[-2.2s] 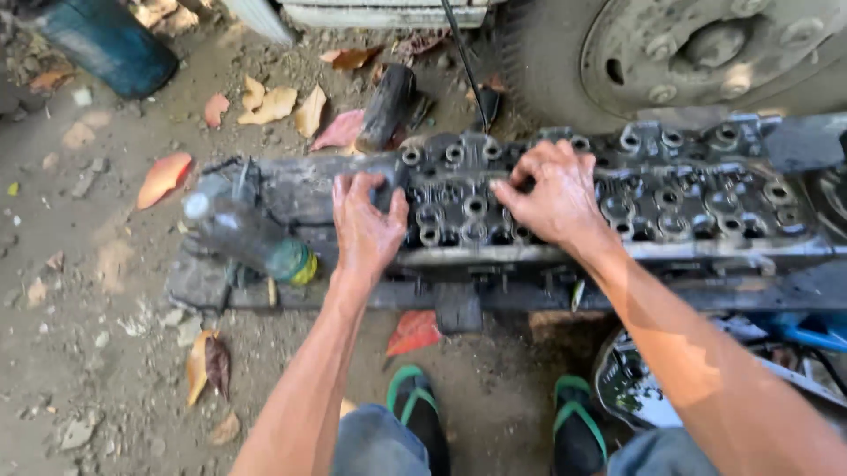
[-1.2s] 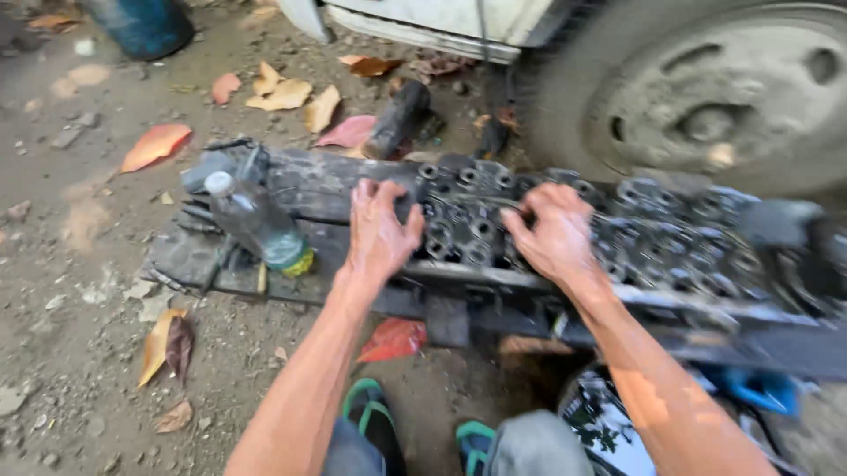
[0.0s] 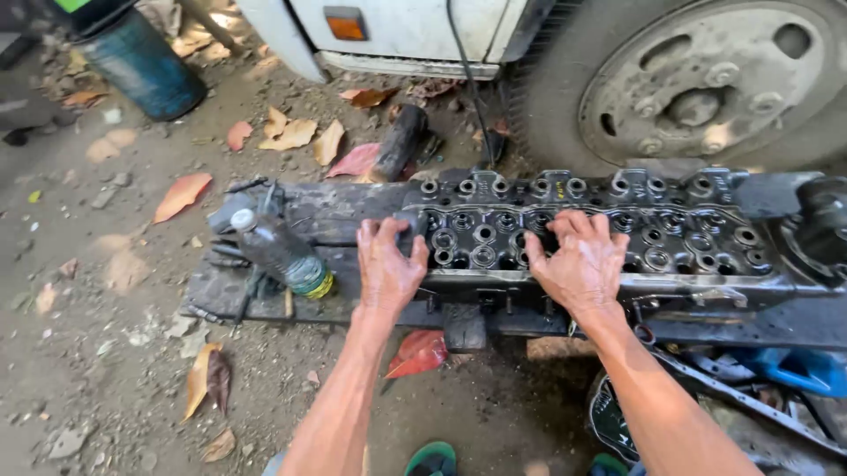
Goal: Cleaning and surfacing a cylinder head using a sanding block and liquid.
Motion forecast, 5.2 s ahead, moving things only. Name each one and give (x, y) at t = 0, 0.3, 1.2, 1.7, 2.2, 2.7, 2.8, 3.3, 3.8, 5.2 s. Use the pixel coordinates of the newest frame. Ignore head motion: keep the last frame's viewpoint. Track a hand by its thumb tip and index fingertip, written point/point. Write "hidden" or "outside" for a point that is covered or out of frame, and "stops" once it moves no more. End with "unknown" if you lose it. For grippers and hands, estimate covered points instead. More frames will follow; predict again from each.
dark gray sanding block: (409, 231) (397, 208) (391, 202) (395, 234) (400, 250) (394, 237) (392, 191) (392, 197) (395, 227) (399, 248)
left hand: (419, 245)/(406, 231) (413, 222)/(400, 214) (410, 211)/(398, 201) (409, 240)/(399, 228) (413, 255)/(401, 243) (414, 241)/(402, 230) (405, 206)/(392, 198) (407, 212)/(394, 204) (410, 235)/(397, 223) (412, 248)/(399, 237)

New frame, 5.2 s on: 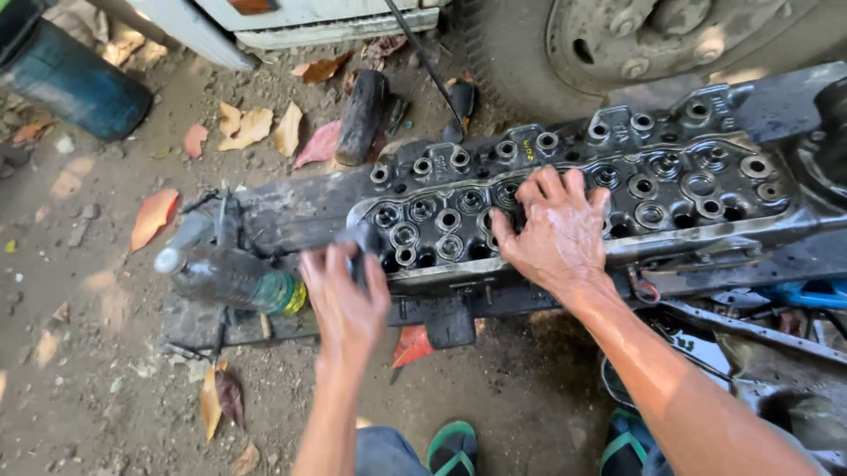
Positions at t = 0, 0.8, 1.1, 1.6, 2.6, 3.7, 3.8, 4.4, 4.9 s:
dark gray sanding block: (361, 254) (371, 267) (349, 198) (360, 242) (354, 241) (354, 210) (366, 257) (347, 192) (347, 189)
left hand: (377, 251)/(360, 241) (386, 267)/(370, 256) (368, 212)/(352, 205) (377, 246)/(361, 234) (377, 241)/(359, 231) (372, 219)/(354, 209) (381, 259)/(364, 242) (366, 207)/(348, 199) (358, 191)/(344, 188)

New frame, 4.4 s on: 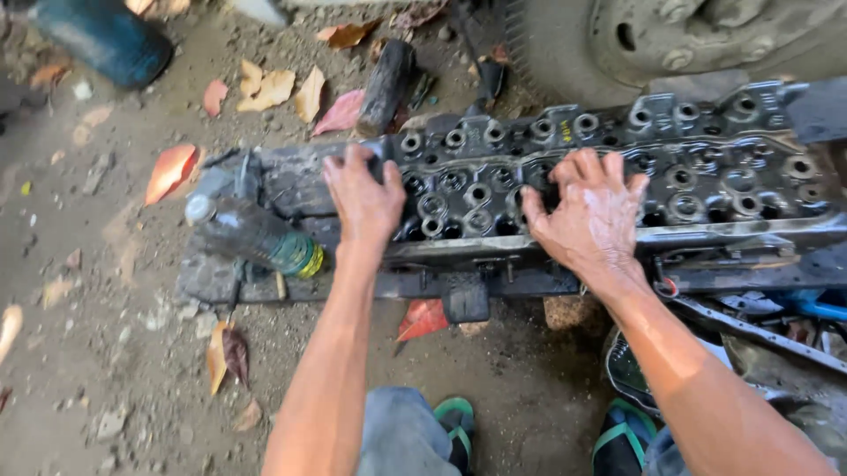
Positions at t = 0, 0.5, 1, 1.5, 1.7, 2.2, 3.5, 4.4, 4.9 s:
dark gray sanding block: (373, 160) (370, 159) (526, 207) (558, 224) (549, 225) (582, 231) (565, 233) (516, 229) (572, 217)
left hand: (391, 177)/(373, 168) (382, 161)/(367, 157) (507, 244)/(509, 219) (544, 248)/(547, 213) (524, 228)/(537, 209) (557, 249)/(566, 226) (552, 221)/(552, 217) (375, 184)/(385, 187) (372, 202)/(372, 194)
right hand: (529, 196)/(553, 185) (528, 197)/(552, 185) (540, 171)/(538, 164) (575, 230)/(563, 207) (577, 231)/(576, 214) (590, 246)/(585, 221) (557, 273)/(557, 242) (529, 247)/(511, 228) (570, 225)/(558, 194)

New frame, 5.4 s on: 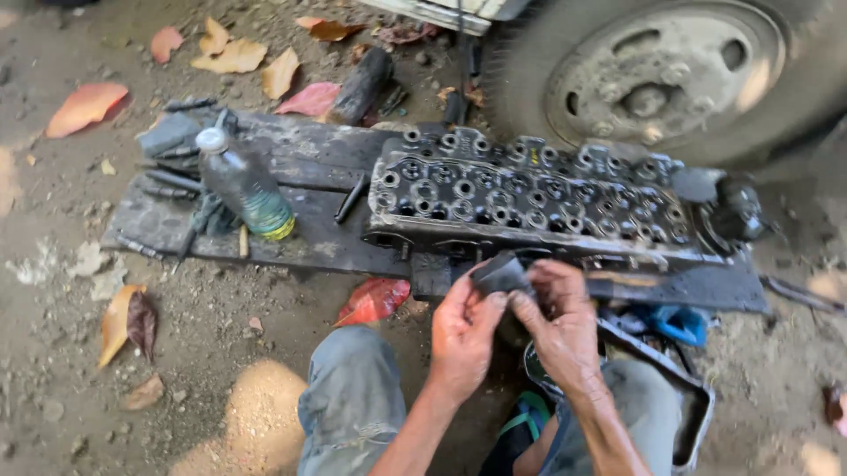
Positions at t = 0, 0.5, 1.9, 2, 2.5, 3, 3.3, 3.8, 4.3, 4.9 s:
dark gray sanding block: (502, 279) (513, 441) (511, 451) (510, 457) (511, 465) (527, 346) (525, 222) (473, 219) (500, 220) (455, 225)
left hand: (501, 306)/(495, 268) (508, 421)/(505, 423) (510, 452)/(506, 441) (510, 459)/(506, 450) (528, 472)/outside (515, 342)/(527, 324) (422, 136)/(406, 118) (415, 143)/(411, 130) stops
right hand: (515, 306)/(533, 275) (510, 469)/(522, 441) (524, 466)/(513, 442) (530, 472)/(518, 451) (531, 468)/(529, 457) (531, 363)/(532, 349) (535, 243)/(523, 225) (504, 247)/(465, 220) (512, 238)/(488, 218) (470, 243)/(446, 221)

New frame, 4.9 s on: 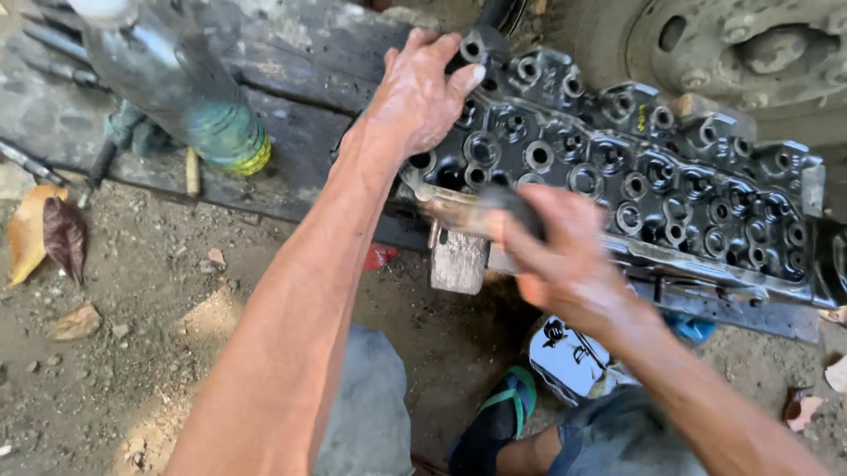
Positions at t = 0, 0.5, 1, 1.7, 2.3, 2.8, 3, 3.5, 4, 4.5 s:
dark gray sanding block: (511, 216) (456, 206) (463, 197) (599, 212) (521, 199) (519, 199) (717, 249) (778, 263) (746, 267) (764, 278)
left hand: (473, 69)/(460, 35) (472, 67)/(461, 36) (472, 69)/(459, 36) (472, 62)/(464, 26) (483, 105)/(444, 61) (480, 108)/(449, 63) (480, 104)/(447, 62) (469, 113)/(442, 67) (455, 112)/(429, 68) (459, 118)/(434, 73)
right hand: (524, 242)/(502, 212) (493, 250)/(459, 215) (493, 235)/(466, 195) (593, 244)/(590, 207) (564, 232)/(534, 214) (546, 232)/(531, 196) (696, 266)/(686, 236) (748, 282)/(767, 270) (751, 291)/(759, 264) (759, 305)/(758, 274)

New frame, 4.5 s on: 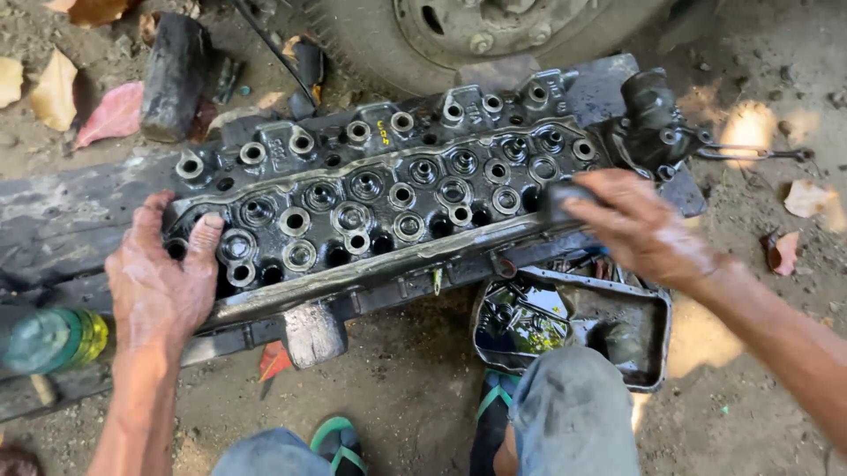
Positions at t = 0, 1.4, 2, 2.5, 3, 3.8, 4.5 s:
dark gray sanding block: (569, 204) (424, 235) (491, 231) (422, 243) (337, 255) (219, 280) (312, 260)
left hand: (209, 223)/(165, 198) (207, 215)/(165, 193) (208, 215)/(162, 192) (211, 207)/(165, 185) (208, 205)/(165, 183) (48, 225)/(116, 186) outside/(95, 186)
right hand: (584, 228)/(558, 205) (465, 253)/(428, 239) (516, 242)/(479, 232) (467, 256)/(424, 245) (374, 268)/(330, 258) (265, 297)/(214, 288) (325, 279)/(288, 269)

